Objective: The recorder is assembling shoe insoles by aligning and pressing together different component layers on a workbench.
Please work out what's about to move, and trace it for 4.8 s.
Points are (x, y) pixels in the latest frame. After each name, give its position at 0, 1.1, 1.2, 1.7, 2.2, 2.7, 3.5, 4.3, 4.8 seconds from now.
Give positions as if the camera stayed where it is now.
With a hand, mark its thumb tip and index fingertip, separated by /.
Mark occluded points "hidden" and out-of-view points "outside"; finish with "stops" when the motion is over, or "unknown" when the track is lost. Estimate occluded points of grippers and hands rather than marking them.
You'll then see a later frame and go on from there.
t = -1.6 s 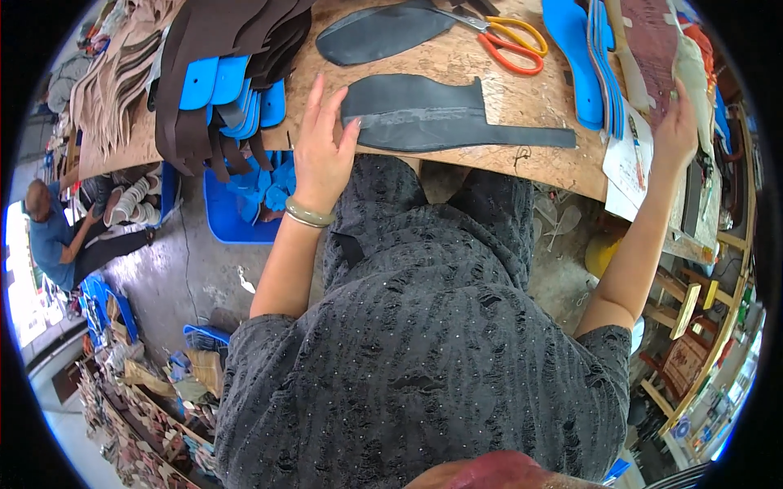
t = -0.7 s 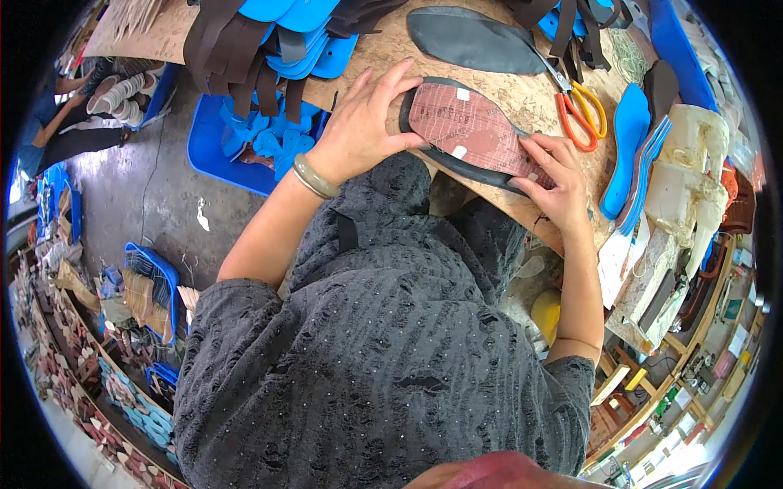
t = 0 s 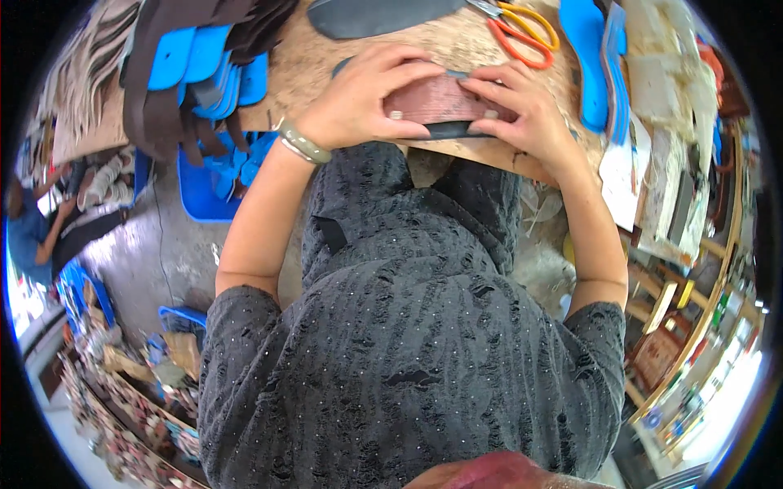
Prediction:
pink and blue insole board: (438, 99) (451, 101) (446, 100) (403, 76) (418, 42) (427, 37) (481, 58) (449, 25) outside
grey and brown leather piece with strap: (443, 128) (443, 128) (443, 128) (396, 111) (401, 67) (407, 62) (502, 38) outside outside
grey and brown leather piece with strap: hidden hidden hidden (387, 127) hidden hidden (451, 109) (450, 88) (464, 75)
left hand: (416, 125)/(436, 64) (408, 121)/(438, 79) (410, 122)/(439, 76) (345, 143)/(360, 144) (398, 61)/(431, 32) (426, 54)/(430, 22) outside outside unknown
right hand: (485, 121)/(475, 80) (504, 128)/(498, 101) (505, 125)/(496, 97) (445, 115)/(427, 78) (447, 101)/(449, 61) (445, 102)/(448, 67) (500, 83)/(489, 63) (541, 122)/(508, 70) (552, 141)/(543, 120)

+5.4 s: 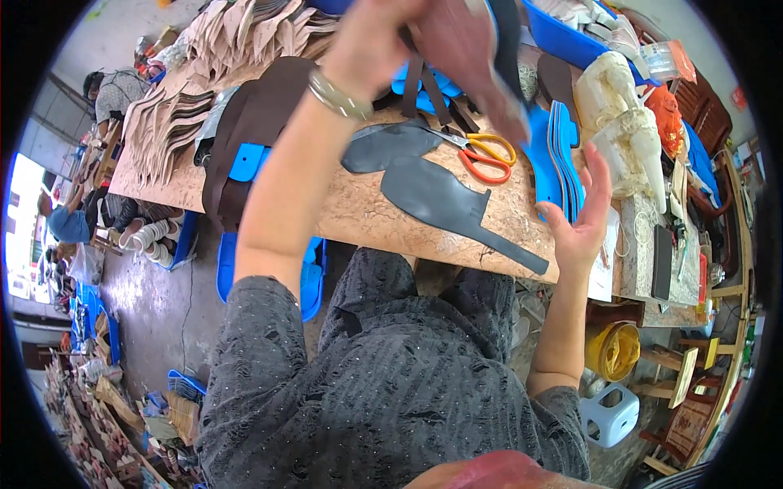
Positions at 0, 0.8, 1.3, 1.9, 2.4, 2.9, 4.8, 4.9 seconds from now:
pink and blue insole board marked 38: hidden hidden (563, 151) (567, 141) (412, 269) (424, 218) (448, 224) (448, 225)
grey and brown leather piece with strap: (440, 199) (441, 197) (440, 200) (427, 219) (453, 247) stops
left hand: outside (404, 176)/(403, 156) (402, 192)/(404, 172) (410, 269)/(421, 234) (364, 253)/(390, 242) (376, 237)/(355, 198) (409, 244)/(429, 211) (409, 244)/(428, 211)
right hand: (539, 198)/(581, 154) (449, 80)/(448, 57) (567, 180)/(577, 168) (563, 176)/(590, 154) (462, 295)/(447, 266) (477, 243)/(471, 210) (501, 242)/(501, 210) (500, 242)/(500, 210)

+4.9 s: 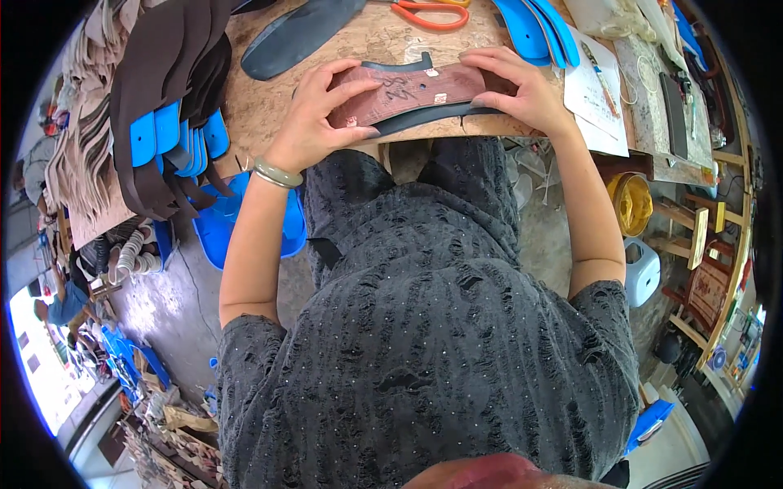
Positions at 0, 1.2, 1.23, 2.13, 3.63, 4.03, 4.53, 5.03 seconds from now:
pink and blue insole board marked 38: (406, 93) (408, 96) (408, 96) (352, 64) (351, 3) outside outside (694, 98)
grey and brown leather piece with strap: (418, 117) (418, 117) (418, 117) (352, 97) (332, 4) (339, 5) outside outside
right hand: (480, 99)/(467, 60) (498, 67)/(480, 46) (494, 69)/(475, 47) (411, 88)/(390, 55) (398, 66)/(383, 42) (398, 65)/(392, 37) (432, 60)/(466, 2) (703, 124)/(684, 70)

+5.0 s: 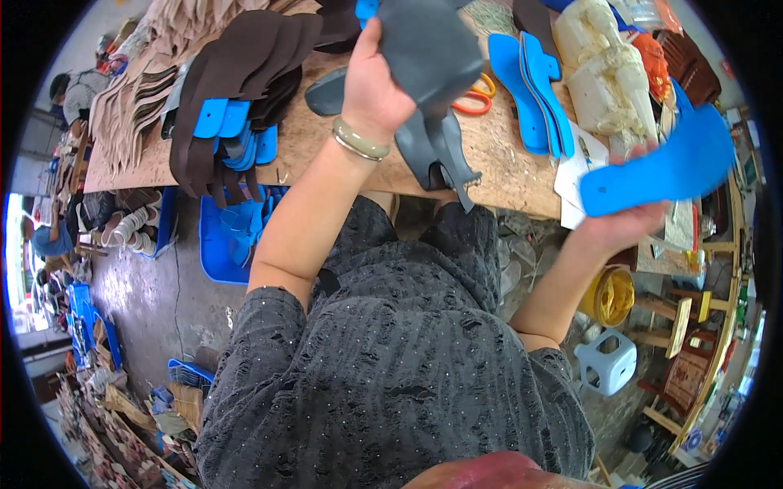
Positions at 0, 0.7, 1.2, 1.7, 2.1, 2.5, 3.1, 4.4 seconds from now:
pink and blue insole board marked 38: (661, 171) (447, 131) (444, 128) (488, 174) (540, 121) (484, 173) (429, 172) (399, 168)
grey and brown leather piece with strap: (428, 55) (539, 354) (611, 459) (501, 125) (352, 176) (401, 147) (383, 141) (387, 161)
left hand: (364, 24)/(412, 6) (559, 297)/(582, 339) (673, 419)/(665, 452) (400, 50)/(487, 46) (276, 133)/(329, 101) (346, 112)/(392, 73) unknown
right hand: (666, 191)/(656, 150) (460, 124)/(447, 113) (452, 125)/(444, 110) (513, 115)/(479, 105) (546, 147)/(536, 121) (448, 240)/(516, 198) (424, 241)/(473, 204) (421, 237)/(443, 191)

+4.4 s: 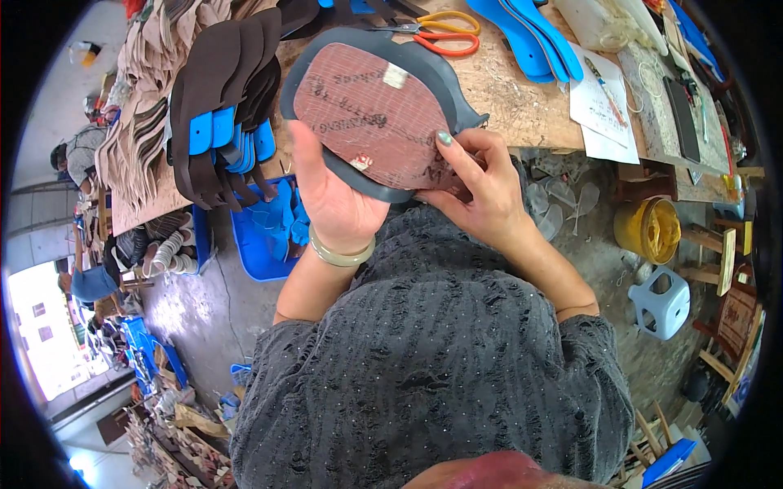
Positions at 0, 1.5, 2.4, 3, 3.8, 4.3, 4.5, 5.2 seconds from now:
pink and blue insole board marked 38: (379, 126) (371, 104) (373, 86) (372, 68) (385, 119) (400, 118) (397, 120) (404, 144)
grey and brown leather piece with strap: (367, 122) (380, 67) (341, 110) (343, 105) (319, 56) (328, 52) (323, 52) (322, 48)
left hand: (291, 127)/(341, 68) (277, 76)/(306, 45) (330, 42)/(348, 25) (348, 27)/(370, 7) (362, 23)/(366, 8) (383, 51)/(380, 36) (389, 57)/(382, 40) (381, 75)/(392, 65)
right hand: (431, 194)/(435, 138) (450, 64)/(423, 73) (399, 88)/(387, 79) (391, 49)/(388, 36) (435, 30)/(404, 40) (419, 56)/(412, 48) (430, 83)/(424, 76) (400, 68)/(399, 55)

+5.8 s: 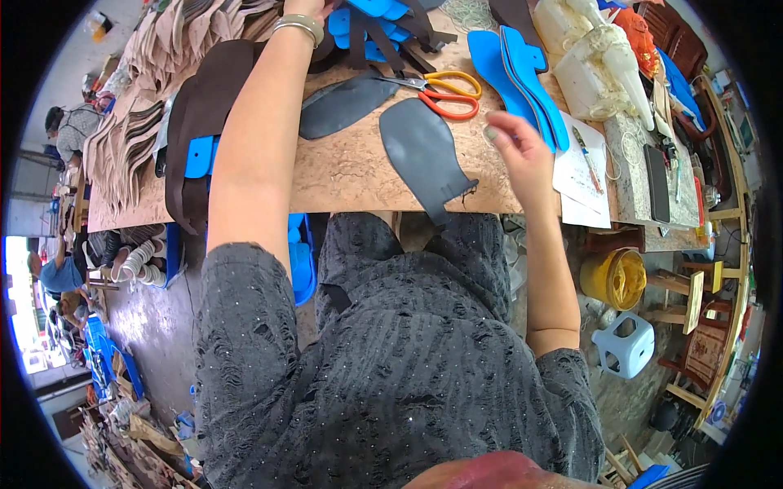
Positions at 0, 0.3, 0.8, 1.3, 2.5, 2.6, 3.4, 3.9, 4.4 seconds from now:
pink and blue insole board marked 38: (373, 7) (374, 33) (364, 37) (378, 40) stops
grey and brown leather piece with strap: (343, 18) (344, 40) (307, 25) (325, 34) stops
grey and brown leather piece with strap: (425, 149) (425, 149) (420, 168) (455, 190) (483, 170) (484, 168) (590, 158) (669, 181) (407, 187)
grey and brown leather piece with strap: hidden hidden hidden hidden (459, 181) (456, 182) (390, 104) (341, 98) (348, 105)
left hand: outside outside/(330, 20) (358, 45)/(346, 48) (416, 169)/(414, 208) (454, 228)/(450, 163) (455, 220)/(454, 151) (348, 86)/(358, 76) (296, 92)/(300, 80) (308, 112)/(288, 92)
right hand: (489, 134)/(490, 120) (421, 208)/(429, 161) (465, 206)/(446, 189) (510, 181)/(492, 164) (454, 220)/(466, 194) (460, 212)/(466, 189) (640, 207)/(640, 175) (705, 216)/(705, 179) (402, 181)/(401, 170)

